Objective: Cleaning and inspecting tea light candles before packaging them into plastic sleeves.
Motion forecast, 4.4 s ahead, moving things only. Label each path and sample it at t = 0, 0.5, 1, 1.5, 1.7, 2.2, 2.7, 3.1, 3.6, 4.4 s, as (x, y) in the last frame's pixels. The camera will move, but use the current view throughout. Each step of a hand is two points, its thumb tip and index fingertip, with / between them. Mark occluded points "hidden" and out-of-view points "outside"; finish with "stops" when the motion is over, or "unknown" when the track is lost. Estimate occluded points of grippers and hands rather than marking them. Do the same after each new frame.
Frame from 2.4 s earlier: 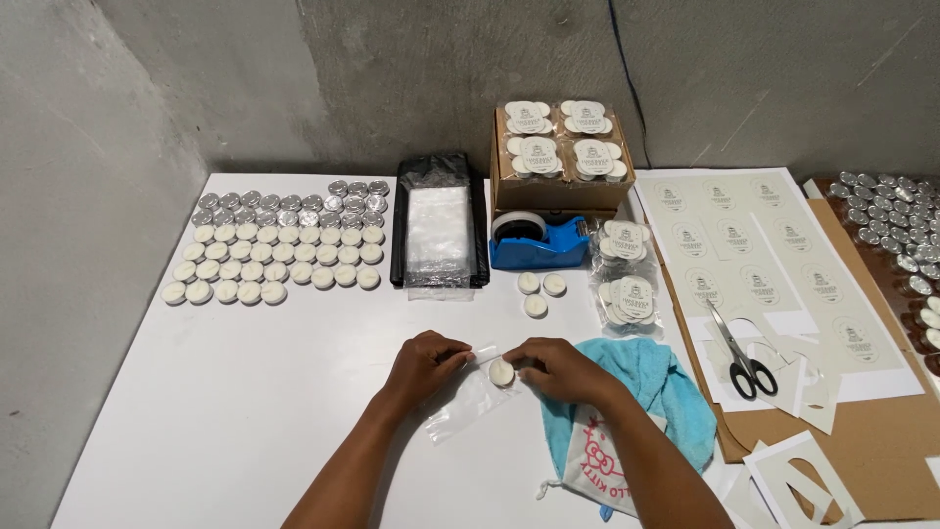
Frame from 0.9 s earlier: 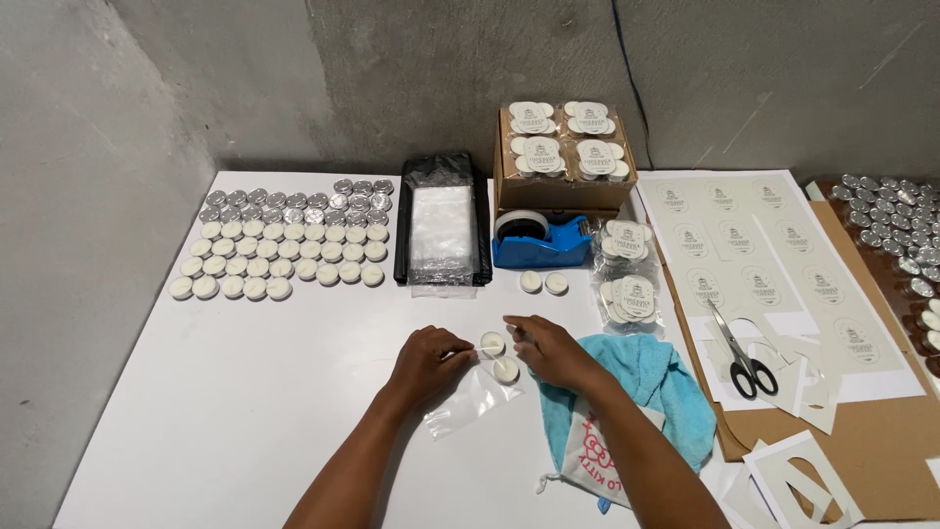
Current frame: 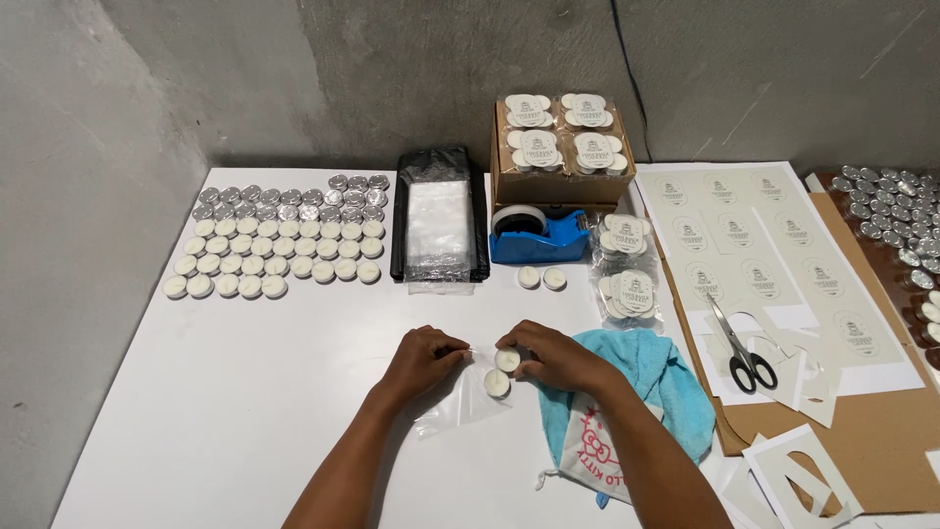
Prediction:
white tea light candle: (496, 384) (496, 384) (496, 384) (494, 391) (491, 389) (486, 390) (485, 389) (489, 393) (463, 401) (463, 401)
white tea light candle: (507, 359) (509, 349) (499, 361) (497, 362) (496, 364) (494, 364) (494, 364) (494, 364) (491, 376) (462, 372)
left hand: (465, 353)/(469, 347) (466, 353)/(471, 347) (469, 357)/(472, 350) (484, 384)/(494, 377) (474, 377)/(479, 360) (465, 422)/(445, 359) (467, 421)/(443, 359) (470, 426)/(444, 360) stops
right hand: (513, 371)/(500, 345) (514, 362)/(502, 335) (509, 374)/(496, 337) (511, 372)/(493, 330) (510, 372)/(496, 334) (497, 388)/(509, 379) (485, 402)/(498, 403) (498, 395)/(505, 394) (500, 397)/(499, 357) (541, 324)/(542, 308)

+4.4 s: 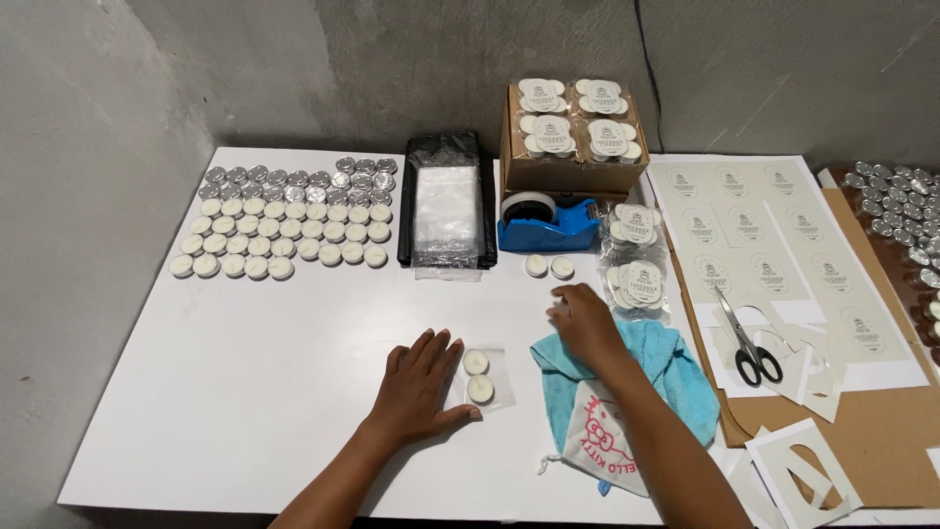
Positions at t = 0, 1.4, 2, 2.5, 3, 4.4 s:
clear plastic sleeve: (479, 379) (464, 361) (465, 362) (464, 360) (463, 360) (459, 369)
white tea light candle: (480, 389) (480, 389) (480, 389) (480, 389) (463, 373) (440, 378)
white tea light candle: (476, 363) (476, 363) (476, 363) (476, 363) (463, 347) (433, 353)
white tea light candle: (562, 267) (504, 370) (504, 374) (504, 374) (492, 371) (467, 381)
white tea light candle: (538, 264) (538, 264) (532, 286) (509, 348) (490, 346) (458, 356)
left hand: (478, 415)/(458, 344) (437, 386)/(425, 335) (436, 387)/(427, 335) (437, 386)/(428, 336) (440, 384)/(429, 334) (440, 397)/(433, 336)
right hand: (551, 310)/(552, 294) (526, 373)/(511, 339) (529, 302)/(538, 280) (520, 362)/(514, 338) (520, 347)/(517, 318) (494, 381)/(488, 327)

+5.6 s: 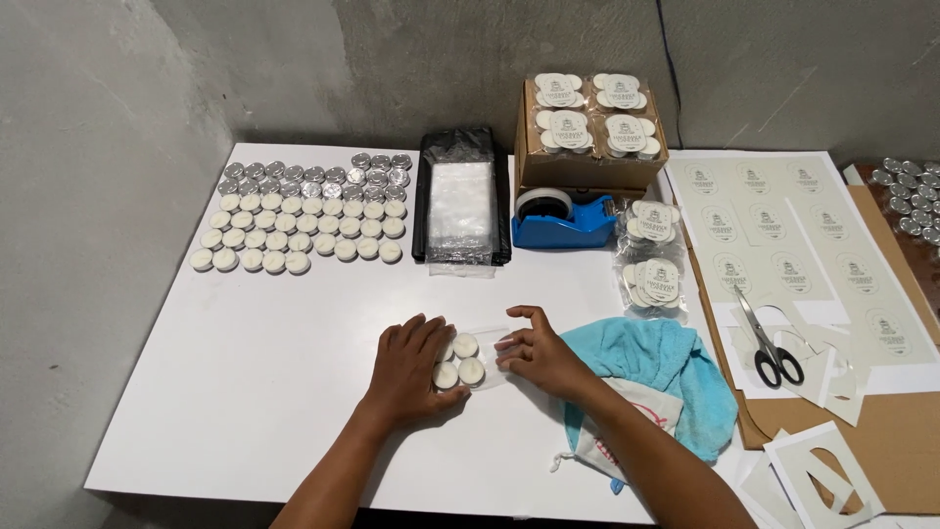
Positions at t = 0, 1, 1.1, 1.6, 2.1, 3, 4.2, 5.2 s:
clear plastic sleeve: (470, 360) (489, 367) (489, 367) (489, 367) (489, 367) (484, 378) (476, 385) (477, 384)
white tea light candle: (445, 375) (484, 407) stops
white tea light candle: (445, 350) (459, 401) stops
white tea light candle: (472, 372) (498, 366) (498, 366) (498, 366) (498, 366) (498, 366) hidden hidden
white tea light candle: (466, 345) (472, 364) (472, 364) (472, 364) (472, 364) (472, 364) hidden hidden
oval printed paper label: (661, 279) (661, 279) (661, 279) (676, 284) (488, 283) (484, 358) (475, 379) (477, 383)
left hand: (469, 390)/(453, 332) (445, 344)/(441, 318) (442, 323)/(444, 302) (451, 314)/(462, 311) (453, 320)/(460, 316) (455, 323)/(459, 318) stops
right hand: (510, 366)/(508, 317) (677, 275)/(671, 267) (678, 272)/(697, 266) (691, 276)/(694, 272) (508, 275)/(501, 256) (486, 327)/(487, 328) (486, 350)/(484, 350) (486, 334)/(481, 336)

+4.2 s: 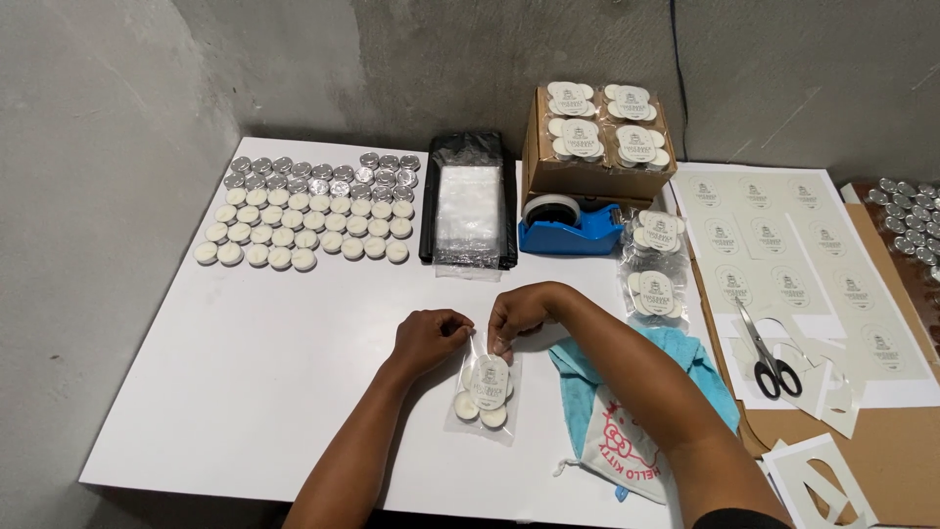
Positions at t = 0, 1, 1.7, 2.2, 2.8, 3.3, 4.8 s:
clear plastic sleeve: (485, 388) (486, 387) (485, 387) (485, 384) (486, 386) (493, 374) (500, 363)
white tea light candle: (493, 416) (493, 416) (493, 416) (493, 416) (516, 434) (526, 415) (537, 355)
white tea light candle: (466, 407) (466, 407) (466, 407) (466, 407) hidden hidden (498, 349)
left hand: (466, 329)/(469, 325) (468, 330)/(471, 324) (467, 329)/(470, 323) (466, 331)/(471, 324) (462, 353)/(458, 360) (472, 340)/(473, 346) (471, 387)/(466, 385)
right hand: (496, 352)/(494, 352) (497, 337)/(491, 339) (497, 339)/(483, 334) (499, 342)/(479, 329) (520, 369)/(519, 374) (525, 344)/(523, 345) (529, 391)/(532, 387)

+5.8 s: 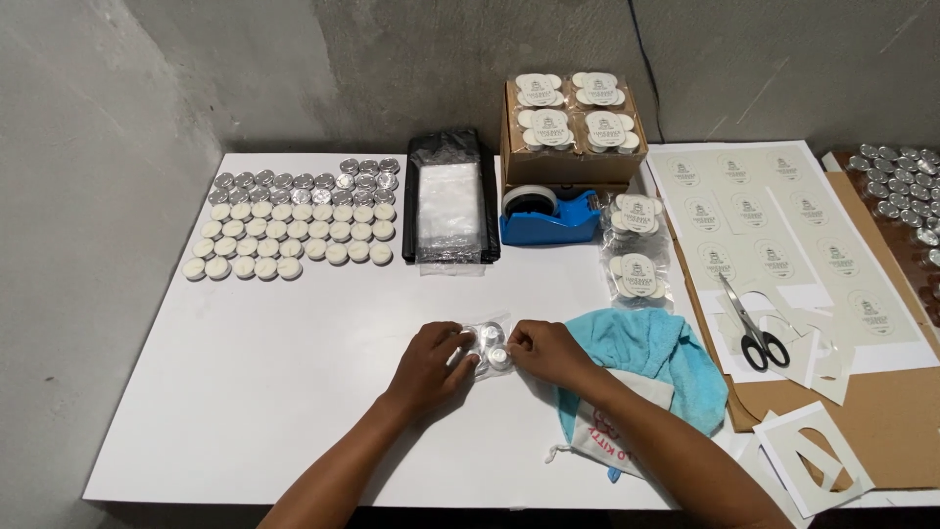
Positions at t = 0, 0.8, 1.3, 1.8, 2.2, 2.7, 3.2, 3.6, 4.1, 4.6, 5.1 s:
left hand: (472, 354)/(470, 337) (470, 348)/(472, 340) (465, 397)/(459, 383) (458, 390)/(458, 399) (454, 385)/(453, 393) (463, 363)/(458, 366) (474, 352)/(476, 342) stops
right hand: (514, 348)/(513, 349) (514, 346)/(513, 348) (519, 388)/(522, 385) (519, 394)/(526, 393) (523, 389)/(527, 390) (517, 372)/(520, 370) (514, 356)/(519, 358) (519, 347)/(518, 347) (588, 201)/(585, 201) (585, 210)/(582, 207) (611, 210)/(612, 214)

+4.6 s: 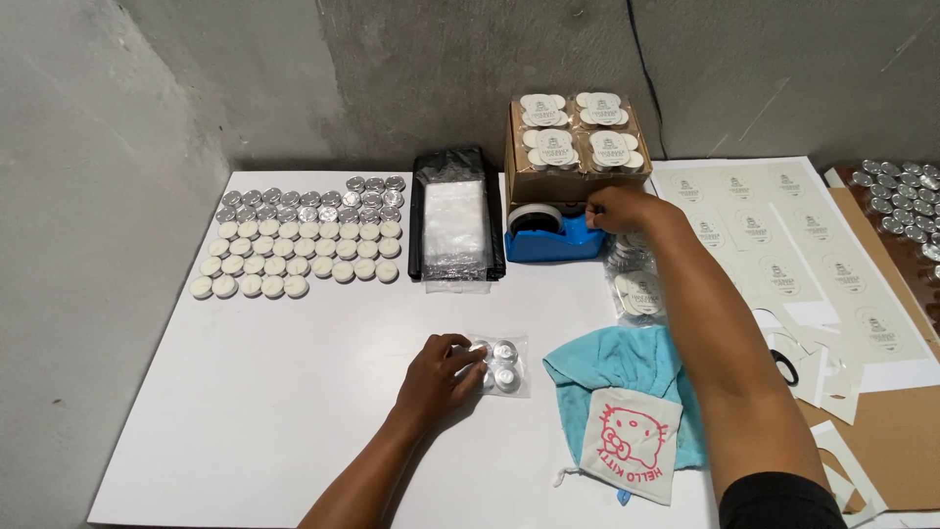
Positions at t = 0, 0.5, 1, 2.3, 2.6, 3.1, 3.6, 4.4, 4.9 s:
clear plastic sleeve: (502, 366) (503, 366) (500, 365) (495, 366) (496, 366) (496, 366) (501, 365) (500, 351) (625, 286)
left hand: (481, 366)/(480, 358) (482, 365)/(482, 357) (480, 365)/(481, 357) (482, 364)/(482, 355) (484, 363)/(481, 356) (482, 362)/(483, 356) (485, 393)/(494, 357) (468, 360)/(469, 333) (427, 339)/(414, 310)
right hand: (593, 224)/(589, 221) (617, 224)/(619, 228) (616, 221)/(616, 223) (498, 361)/(494, 355) (504, 361)/(500, 335) (504, 368)/(498, 347) (511, 389)/(504, 351) (518, 356)/(516, 346) (636, 287)/(634, 281)

